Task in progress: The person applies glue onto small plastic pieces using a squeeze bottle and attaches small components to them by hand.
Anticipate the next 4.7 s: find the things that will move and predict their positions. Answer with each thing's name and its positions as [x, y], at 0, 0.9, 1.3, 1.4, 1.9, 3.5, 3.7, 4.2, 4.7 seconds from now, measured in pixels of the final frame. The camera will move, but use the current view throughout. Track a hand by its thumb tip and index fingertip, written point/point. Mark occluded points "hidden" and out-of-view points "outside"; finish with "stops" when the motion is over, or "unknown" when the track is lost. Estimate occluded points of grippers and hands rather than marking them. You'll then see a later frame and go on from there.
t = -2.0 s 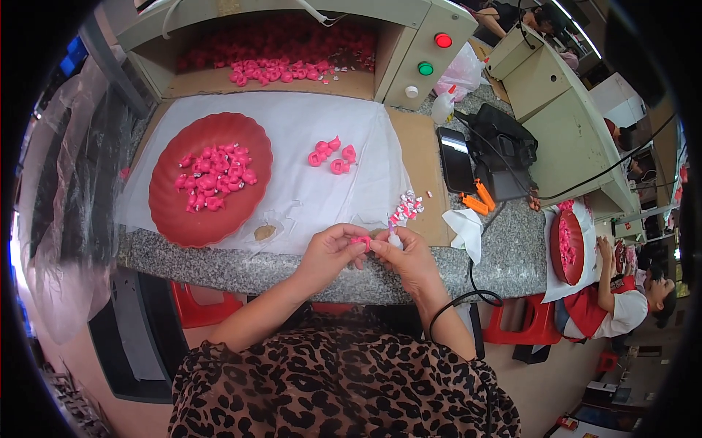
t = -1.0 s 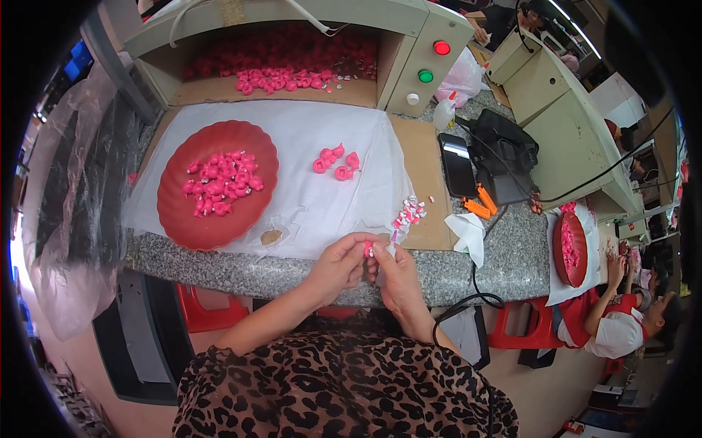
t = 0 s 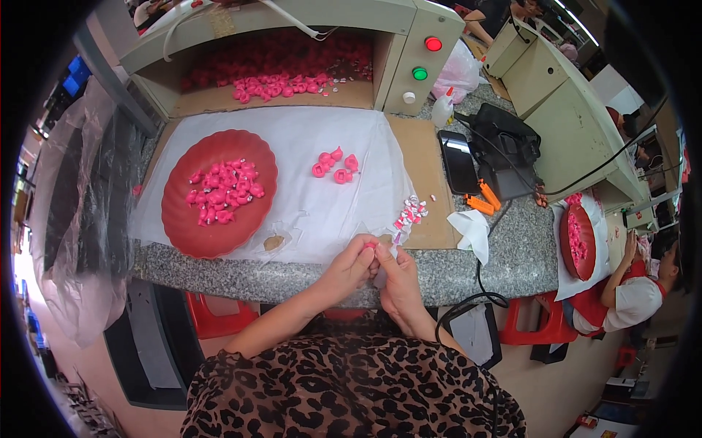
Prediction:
translucent glue squeeze bottle: [387, 263] [385, 262] [389, 268] [390, 268] [388, 262] [406, 255] stops
pink plastic figure: [369, 246] [367, 249] [335, 232] [290, 215] [239, 220] stops
pink plastic figure: [342, 175] [342, 175] [342, 175] [342, 175] [342, 174] [352, 233] stops
left hand: [374, 252]/[380, 251] [374, 252]/[378, 245] [329, 237]/[345, 230] [285, 222]/[302, 211] [356, 181]/[329, 171] [357, 243]/[355, 231] stops
right hand: [383, 248]/[374, 249] [385, 241]/[376, 248] [392, 241]/[383, 251] [393, 241]/[384, 252] [401, 240]/[383, 250] [398, 254]/[403, 249] stops

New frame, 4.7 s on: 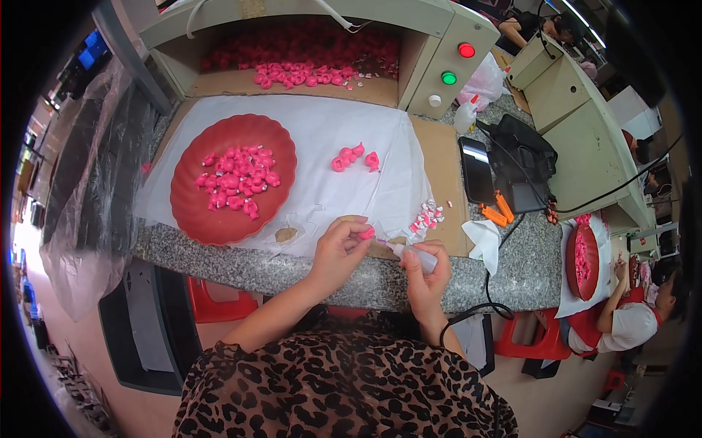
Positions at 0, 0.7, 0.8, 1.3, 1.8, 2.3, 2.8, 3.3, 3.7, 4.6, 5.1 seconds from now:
translucent glue squeeze bottle: [419, 258] [425, 254] [427, 253] [433, 240] [425, 245] [424, 245] [424, 249] [423, 253] [421, 254] [423, 249] [471, 209]
right hand: [409, 256]/[415, 252] [415, 250]/[420, 247] [419, 249]/[423, 246] [426, 237]/[428, 233] [415, 245]/[421, 239] [413, 244]/[421, 240] [411, 248]/[421, 244] [409, 251]/[420, 247] [410, 252]/[418, 249] [423, 253]/[424, 242] [458, 206]/[463, 209]

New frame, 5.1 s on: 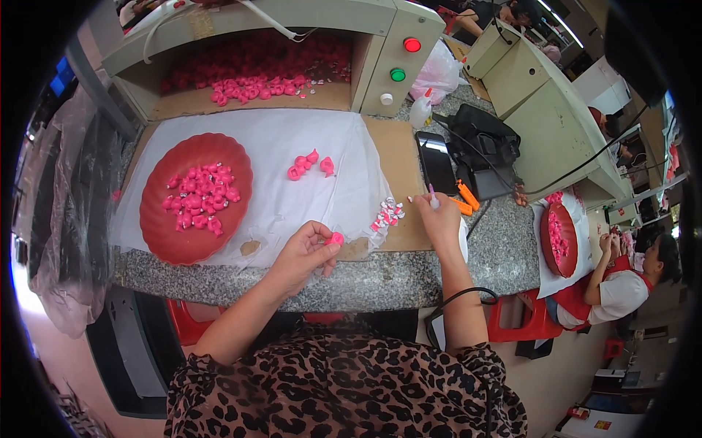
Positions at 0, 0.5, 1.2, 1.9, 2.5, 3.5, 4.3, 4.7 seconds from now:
translucent glue squeeze bottle: [434, 201] [432, 205] [387, 248] [376, 258] [364, 267] stops
pink plastic figure: [336, 239] [337, 244] [342, 246] [341, 249] [342, 248] [346, 247] [342, 248] [261, 211]
tiny white and pink component: [410, 198] [409, 206] [353, 245] [347, 250] [346, 251] hidden [342, 246] hidden
left hand: [338, 248]/[333, 241] [341, 254]/[339, 240] [346, 252]/[345, 240] [345, 256]/[344, 243] [345, 255]/[345, 244] [351, 255]/[359, 255] [347, 254]/[355, 245] [262, 218]/[284, 208]
right hand: [420, 200]/[426, 203] [418, 204]/[425, 209] [362, 248]/[362, 246] [360, 244]/[357, 247] [356, 244]/[351, 250] [358, 249]/[351, 255] [363, 241]/[355, 253] [370, 249]/[359, 249]

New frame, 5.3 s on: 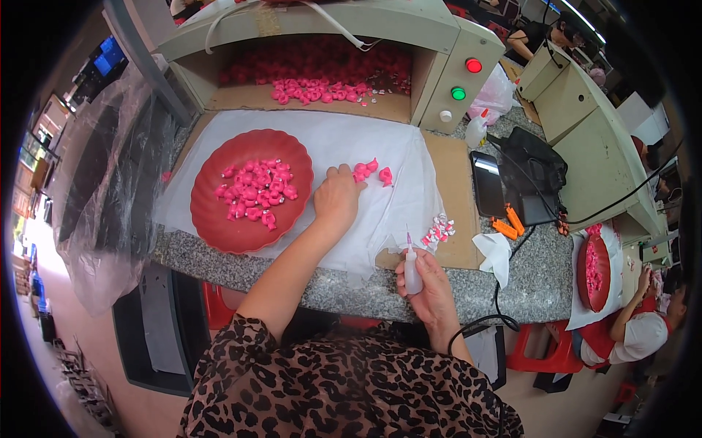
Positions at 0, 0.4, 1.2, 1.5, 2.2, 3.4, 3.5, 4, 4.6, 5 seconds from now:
translucent glue squeeze bottle: [412, 272] [414, 266] [424, 264] [420, 259] [431, 268] [426, 268] [426, 268] [433, 265] stops
pink plastic figure: [381, 237] [396, 273] [396, 276] [395, 255] [379, 238] [377, 239] [377, 239] [378, 240] [377, 245] [377, 246]
left hand: [364, 188]/[347, 178] [392, 258]/[394, 255] [399, 285]/[395, 271] [397, 265]/[399, 251] [383, 248]/[381, 237] [381, 250]/[379, 238] [381, 250]/[379, 237] [382, 249]/[380, 237] [373, 250]/[387, 239] [374, 250]/[388, 241]
right hand: [421, 261]/[410, 254] [422, 255]/[412, 248] [438, 258]/[425, 252] [433, 258]/[420, 244] [423, 267]/[433, 259] [418, 268]/[428, 259] [418, 268]/[428, 259] [422, 263]/[432, 256] [428, 257]/[434, 249] unknown

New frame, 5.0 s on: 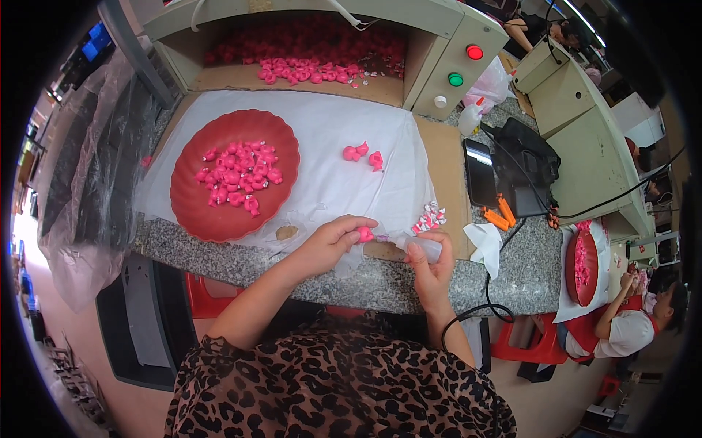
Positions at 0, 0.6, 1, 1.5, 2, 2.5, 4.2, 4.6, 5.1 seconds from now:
translucent glue squeeze bottle: [423, 250] [421, 252] [420, 255] [419, 255] [457, 249] [461, 227] [418, 255] [410, 259] [400, 267]
pink plastic figure: [365, 234] [365, 233] [364, 232] [363, 230] [369, 235] [380, 242] stops
left hand: [361, 238]/[377, 229] [361, 237]/[374, 228] [360, 237]/[373, 226] [364, 241]/[365, 228] [373, 246]/[367, 240] [384, 253]/[378, 247] [381, 251]/[383, 240] stops

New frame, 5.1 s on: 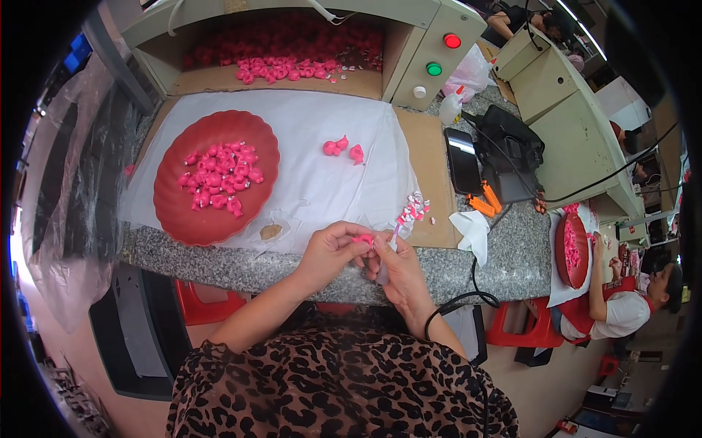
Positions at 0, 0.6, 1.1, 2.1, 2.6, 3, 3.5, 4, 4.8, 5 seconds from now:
translucent glue squeeze bottle: [387, 260] [385, 262] [387, 260] [401, 265] [393, 257] [405, 249] [394, 247] [422, 240] [413, 253] [410, 253]
pink plastic figure: [365, 240] [368, 239] [369, 240] [319, 216] hidden hidden hidden hidden hidden hidden
pink plastic figure: [330, 148] [330, 148] [330, 148] [330, 148] [330, 148] [357, 197] [370, 243] [356, 222] stops
left hand: [369, 247]/[372, 236] [373, 247]/[385, 247] [377, 248]/[383, 248] [317, 222]/[332, 219] [336, 155]/[313, 142] [356, 206]/[354, 186] [368, 240]/[378, 235] [363, 233]/[360, 219] unknown
right hand: [379, 238]/[373, 240] [381, 241]/[371, 246] [383, 241]/[375, 248] [401, 239]/[393, 246] [402, 241]/[391, 238] [413, 235]/[398, 230] [407, 236]/[395, 230] [424, 239]/[423, 229] [401, 252]/[410, 246] [400, 252]/[409, 246]

